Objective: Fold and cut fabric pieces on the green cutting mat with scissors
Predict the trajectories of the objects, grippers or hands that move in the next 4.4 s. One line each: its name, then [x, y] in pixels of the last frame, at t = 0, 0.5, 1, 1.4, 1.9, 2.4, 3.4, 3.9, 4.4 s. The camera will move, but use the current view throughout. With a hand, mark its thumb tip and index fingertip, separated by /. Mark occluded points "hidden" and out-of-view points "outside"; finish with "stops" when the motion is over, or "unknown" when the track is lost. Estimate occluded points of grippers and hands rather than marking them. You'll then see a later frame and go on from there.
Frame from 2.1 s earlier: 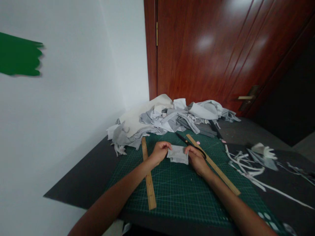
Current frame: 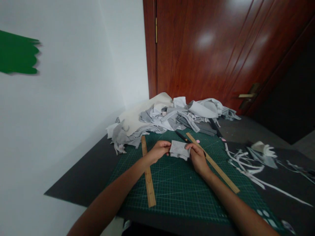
small grey fabric piece: [180, 149] [176, 149] [175, 155] [181, 155] [218, 137] [244, 145] [245, 149] stops
large grey fabric piece: [125, 136] [125, 136] [125, 136] [125, 136] [123, 134] [125, 132] [184, 147] [193, 147] [197, 169]
left hand: [174, 150]/[174, 151] [176, 148]/[174, 147] [180, 152]/[178, 152] [169, 138]/[168, 138] [123, 132]/[113, 130] [117, 119]/[115, 122] [164, 139]/[163, 142] [167, 159]/[166, 161] [176, 158]/[176, 161]
right hand: [188, 148]/[186, 150] [175, 163]/[174, 152] [173, 159]/[176, 150] [181, 150]/[182, 153] [218, 133]/[221, 137] [258, 139]/[250, 144] [201, 141]/[199, 139] [220, 135]/[216, 135] [208, 138]/[208, 141]

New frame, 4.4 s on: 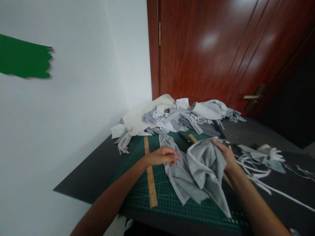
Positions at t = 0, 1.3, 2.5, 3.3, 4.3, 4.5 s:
large grey fabric piece: [199, 170] [193, 196] [193, 197] [192, 188] [190, 192] [190, 191]
wooden ruler: [150, 172] [150, 172] [150, 172] [150, 172] [149, 172] [150, 180]
left hand: [178, 159]/[178, 162] [180, 155]/[177, 152] [169, 140]/[179, 147] [183, 163]/[182, 157] [156, 137]/[153, 132] [160, 138]/[160, 133]
right hand: [211, 140]/[211, 143] [176, 161]/[174, 152] [177, 163]/[173, 163] [232, 142]/[241, 140] [175, 166]/[175, 160] [175, 163]/[177, 159]

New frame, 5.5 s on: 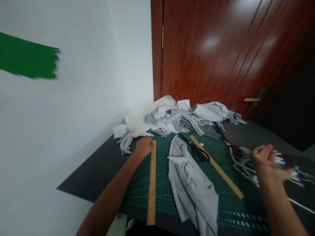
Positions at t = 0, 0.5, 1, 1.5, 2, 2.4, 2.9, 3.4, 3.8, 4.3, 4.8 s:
large grey fabric piece: [192, 186] [192, 186] [192, 188] [191, 186] [191, 186] [190, 185] [190, 182] [191, 184] [194, 195] [198, 200] [197, 198]
left hand: [154, 145]/[153, 144] [150, 145]/[149, 147] [148, 149]/[148, 149] [149, 148]/[150, 149] [152, 143]/[153, 144] [183, 156]/[181, 160] [180, 157]/[180, 155] [173, 158]/[170, 159] [174, 156]/[172, 159] [181, 156]/[176, 153] [179, 159]/[180, 155]
right hand: [298, 164]/[285, 153] [219, 137]/[211, 138] [185, 163]/[183, 158] [178, 168]/[179, 165] [178, 164]/[176, 157] [182, 158]/[179, 159] [207, 143]/[207, 144] unknown

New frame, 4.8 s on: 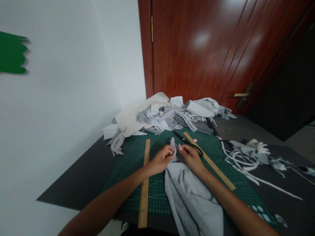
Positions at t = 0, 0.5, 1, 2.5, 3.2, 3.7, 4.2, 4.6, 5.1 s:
large grey fabric piece: [191, 193] [189, 195] [188, 194] [190, 198] [189, 197] [189, 195] [185, 191] [180, 184] [180, 184]
black scissors: [189, 144] [189, 144] [189, 144] [189, 144] [189, 144] [189, 144] [189, 144] [187, 142] [198, 144]
left hand: [173, 157]/[174, 153] [170, 154]/[169, 153] [172, 146]/[173, 143] [176, 149]/[180, 143] [174, 155]/[178, 151] [170, 162]/[171, 155] [168, 154]/[169, 148] [162, 149]/[162, 147] [165, 159]/[166, 149]
right hand: [180, 147]/[179, 152] [175, 155]/[172, 157] [173, 157]/[169, 160] [182, 144]/[180, 151] [182, 150]/[180, 146] [204, 137]/[202, 138] [221, 133]/[221, 133] [186, 149]/[192, 142] [188, 151]/[197, 147]

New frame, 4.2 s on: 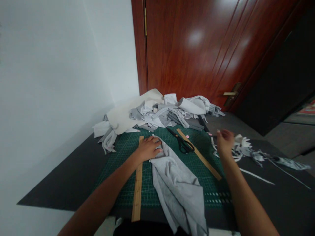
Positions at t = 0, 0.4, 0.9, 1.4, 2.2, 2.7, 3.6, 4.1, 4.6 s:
large grey fabric piece: [177, 185] [173, 179] [172, 179] [173, 178] [173, 180] [172, 180] [173, 166] stops
wooden ruler: [199, 155] [199, 155] [199, 155] [210, 162] [203, 135] [222, 167] stops
black scissors: [182, 142] [179, 139] [190, 140] [198, 145] [205, 149] [212, 153] stops
left hand: [161, 151]/[162, 145] [155, 146]/[155, 144] [158, 156]/[159, 146] [159, 156]/[160, 145] [162, 154]/[159, 144] [158, 150]/[158, 142] [160, 149]/[162, 148] stops
right hand: [211, 130]/[211, 130] [178, 146]/[185, 139] [180, 147]/[188, 143] [195, 150]/[199, 149] [189, 145]/[192, 141] [169, 159]/[172, 160] [166, 166]/[164, 159] [164, 160]/[162, 164] [170, 151]/[168, 150]

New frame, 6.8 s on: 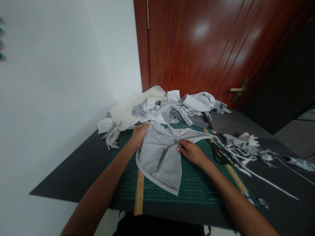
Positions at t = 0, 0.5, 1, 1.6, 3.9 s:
large grey fabric piece: [164, 155] [173, 135] [171, 138] [175, 133] [173, 148]
left hand: [151, 124]/[149, 128] [143, 117]/[148, 120] [143, 117]/[145, 119] [134, 115]/[136, 117] [147, 131]/[143, 133]
right hand: [179, 146]/[178, 144] [206, 124]/[205, 127] [203, 127]/[200, 130] [222, 125]/[222, 120] [197, 141]/[202, 139]

